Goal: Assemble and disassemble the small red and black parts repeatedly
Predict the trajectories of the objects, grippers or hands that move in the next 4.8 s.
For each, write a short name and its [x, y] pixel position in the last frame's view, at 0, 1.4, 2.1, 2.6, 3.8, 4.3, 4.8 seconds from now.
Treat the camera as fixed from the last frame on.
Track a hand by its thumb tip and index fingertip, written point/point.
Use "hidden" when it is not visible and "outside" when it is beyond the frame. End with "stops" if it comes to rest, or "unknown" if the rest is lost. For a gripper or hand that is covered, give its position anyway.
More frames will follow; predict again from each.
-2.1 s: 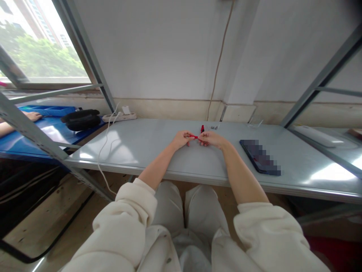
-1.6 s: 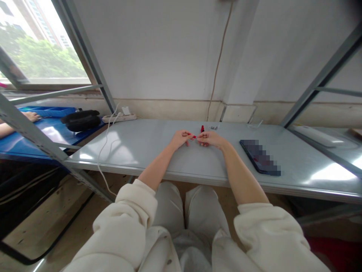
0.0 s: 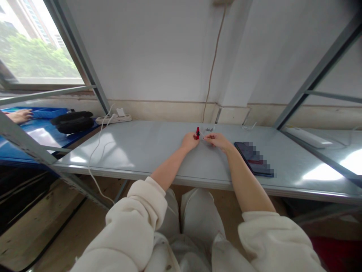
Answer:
left hand: [199, 140]/[198, 140] [199, 140]/[200, 138] [199, 140]/[201, 139] [198, 139]/[198, 140] [194, 131]/[194, 132] stops

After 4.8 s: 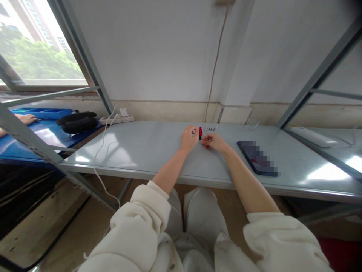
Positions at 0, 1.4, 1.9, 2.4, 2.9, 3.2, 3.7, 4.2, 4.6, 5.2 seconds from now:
small red cylindrical part: hidden [199, 136] [195, 134] [165, 130] stops
left hand: [198, 130]/[199, 132] [205, 138]/[202, 139] [198, 138]/[196, 137] [165, 133]/[165, 133] [166, 136]/[164, 136] [168, 135]/[162, 131] [191, 134]/[194, 128] [197, 139]/[202, 132] [198, 137]/[199, 136] [201, 135]/[202, 133]
right hand: [200, 143]/[203, 142] [200, 143]/[204, 142] [205, 146]/[204, 142] [205, 146]/[204, 142] [208, 145]/[206, 143] [208, 144]/[207, 143] [208, 144]/[206, 144] [209, 132]/[209, 132] stops

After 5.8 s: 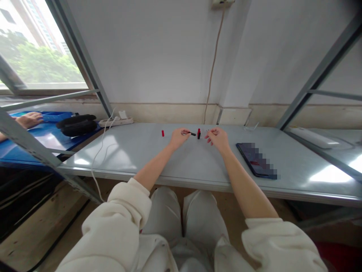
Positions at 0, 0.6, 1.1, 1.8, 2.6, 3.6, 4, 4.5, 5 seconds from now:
small black cylindrical part: [193, 134] [188, 136] [188, 134] [188, 135] [188, 138] [187, 144] [178, 136] [169, 132] [168, 132]
left hand: [191, 135]/[190, 134] [185, 136]/[184, 136] [186, 136]/[184, 136] [185, 134]/[184, 136] [187, 135]/[185, 139] [190, 138]/[188, 141] [157, 128]/[159, 131] [157, 132]/[158, 133] [157, 132]/[158, 133]
right hand: [207, 132]/[209, 133] [200, 133]/[202, 134] [200, 132]/[202, 134] [198, 134]/[200, 135] [193, 139]/[195, 143] [188, 149]/[189, 148] [177, 141]/[178, 141] [169, 137]/[169, 137] [168, 137]/[169, 136]

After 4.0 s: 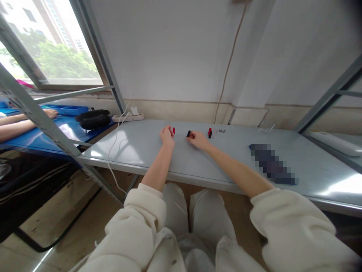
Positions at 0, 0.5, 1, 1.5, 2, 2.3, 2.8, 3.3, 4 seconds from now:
small black cylindrical part: [188, 134] [179, 130] stops
left hand: [168, 125]/[170, 128] [168, 129]/[169, 130] [168, 129]/[169, 130] [170, 126]/[172, 129] [210, 141]/[212, 129] [209, 138]/[212, 134] [202, 136]/[201, 134] [200, 136]/[199, 134] [200, 138]/[201, 137]
right hand: [187, 139]/[188, 139] [179, 135]/[179, 135] [178, 135]/[178, 134] [186, 127]/[186, 125] [221, 140]/[219, 140] [214, 141]/[217, 141] [214, 139]/[214, 139] [207, 143]/[206, 143] [204, 142]/[204, 140]

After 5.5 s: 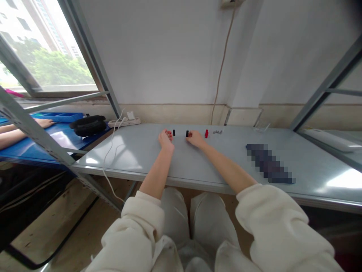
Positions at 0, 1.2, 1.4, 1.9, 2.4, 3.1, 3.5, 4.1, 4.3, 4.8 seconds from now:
small black cylindrical part: [187, 134] [179, 132] stops
small red cylindrical part: [206, 135] [206, 135] [206, 135] [206, 136] [203, 137] [197, 139] [197, 139] [197, 139] [196, 137] [194, 135]
left hand: [166, 130]/[166, 130] [175, 127]/[174, 126] [201, 141]/[202, 131] [203, 138]/[208, 132] [202, 136]/[202, 136] [194, 139]/[194, 138] [193, 139]/[193, 138] [194, 138]/[193, 138] [192, 137]/[191, 137] [191, 134]/[191, 135]
right hand: [187, 138]/[187, 138] [190, 137]/[191, 134] [210, 137]/[210, 139] [211, 141]/[210, 138] [207, 144]/[207, 139] [209, 141]/[208, 141] [205, 142]/[201, 139] [210, 143]/[209, 143] [208, 141]/[206, 141] [204, 139]/[203, 140]

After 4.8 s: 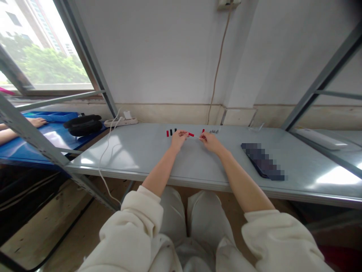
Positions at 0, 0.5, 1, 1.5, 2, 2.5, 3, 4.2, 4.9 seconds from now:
small red cylindrical part: [191, 134] [196, 136] [193, 136] [185, 133] [179, 131] stops
small red cylindrical part: [203, 131] [203, 131] [203, 131] [203, 131] [203, 131] [203, 131] [203, 131] [194, 138] [194, 134]
left hand: [188, 134]/[188, 134] [193, 136]/[192, 137] [190, 131]/[189, 133] [165, 130]/[166, 130] [168, 131]/[170, 131] [177, 127]/[180, 130] [194, 140]/[191, 144] [195, 140]/[193, 138] [192, 133]/[191, 133]
right hand: [201, 139]/[199, 139] [199, 139]/[196, 137] [195, 141]/[195, 139] [184, 137]/[185, 137] [180, 136]/[181, 136] [190, 136]/[192, 138] [206, 137]/[210, 136] [196, 141]/[195, 142] [198, 141]/[197, 142]

